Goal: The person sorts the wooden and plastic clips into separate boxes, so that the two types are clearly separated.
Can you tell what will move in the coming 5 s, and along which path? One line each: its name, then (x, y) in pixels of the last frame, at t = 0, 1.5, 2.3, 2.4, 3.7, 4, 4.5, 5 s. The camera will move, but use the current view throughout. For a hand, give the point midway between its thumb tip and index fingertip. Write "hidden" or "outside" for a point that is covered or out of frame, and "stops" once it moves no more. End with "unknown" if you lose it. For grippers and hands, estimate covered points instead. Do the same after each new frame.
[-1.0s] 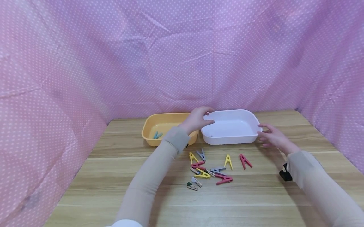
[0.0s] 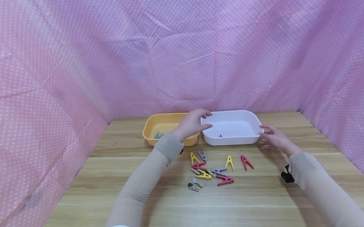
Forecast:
left hand: (211, 121) (204, 143) (198, 150) (197, 150) (194, 164) (194, 166) (193, 164) (188, 166)

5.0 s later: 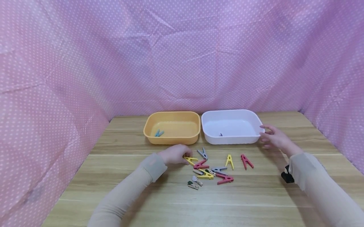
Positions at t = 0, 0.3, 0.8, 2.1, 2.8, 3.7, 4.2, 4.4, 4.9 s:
yellow plastic clip: (191, 160) (190, 159) (188, 154) (185, 147) (182, 140) (177, 135) (172, 131) (171, 128) (172, 121)
left hand: (188, 164) (187, 163) (187, 158) (183, 152) (181, 144) (175, 138) (170, 134) (168, 131) (170, 124)

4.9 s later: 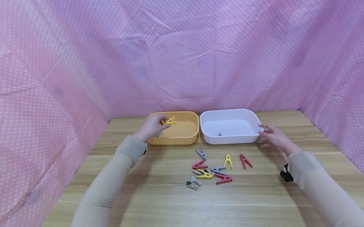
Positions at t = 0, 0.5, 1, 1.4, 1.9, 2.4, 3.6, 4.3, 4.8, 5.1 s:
yellow plastic clip: (169, 121) (172, 119) (174, 134) stops
left hand: (168, 125) (169, 122) (169, 122) (171, 122) (175, 125) (178, 131) (181, 148) (184, 161) (188, 171) (190, 176)

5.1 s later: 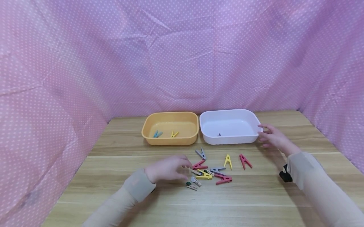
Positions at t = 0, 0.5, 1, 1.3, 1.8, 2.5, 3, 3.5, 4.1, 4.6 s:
wooden clip with green decoration: (191, 186) (191, 186) (191, 186) (192, 186) (191, 185) (192, 184) (191, 183) (189, 176) (187, 162) (192, 155)
left hand: (190, 176) (192, 182) (192, 185) (192, 186) (192, 185) (192, 186) (192, 187) (189, 181) (188, 166) (193, 158)

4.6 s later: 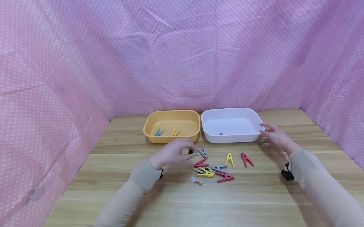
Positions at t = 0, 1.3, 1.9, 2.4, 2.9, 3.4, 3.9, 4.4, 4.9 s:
wooden clip with green decoration: (193, 153) (205, 130) (210, 128) (210, 126) (211, 124) hidden hidden hidden hidden
left hand: (194, 156) (206, 132) (211, 130) (211, 128) (212, 126) (211, 123) (210, 124) (209, 128) (206, 134)

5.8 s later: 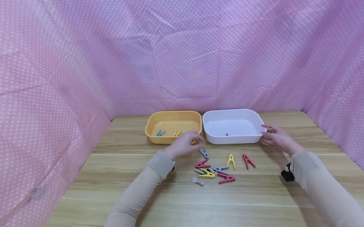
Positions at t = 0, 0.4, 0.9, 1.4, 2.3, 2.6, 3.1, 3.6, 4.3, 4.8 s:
grey plastic clip: (205, 153) (205, 153) (205, 153) (205, 153) (206, 155) (206, 154) (206, 153) (206, 152) (204, 151) (199, 148)
left hand: (203, 145) (203, 150) (203, 155) (202, 157) (201, 157) (201, 156) (202, 154) (201, 154) (199, 153) (194, 150)

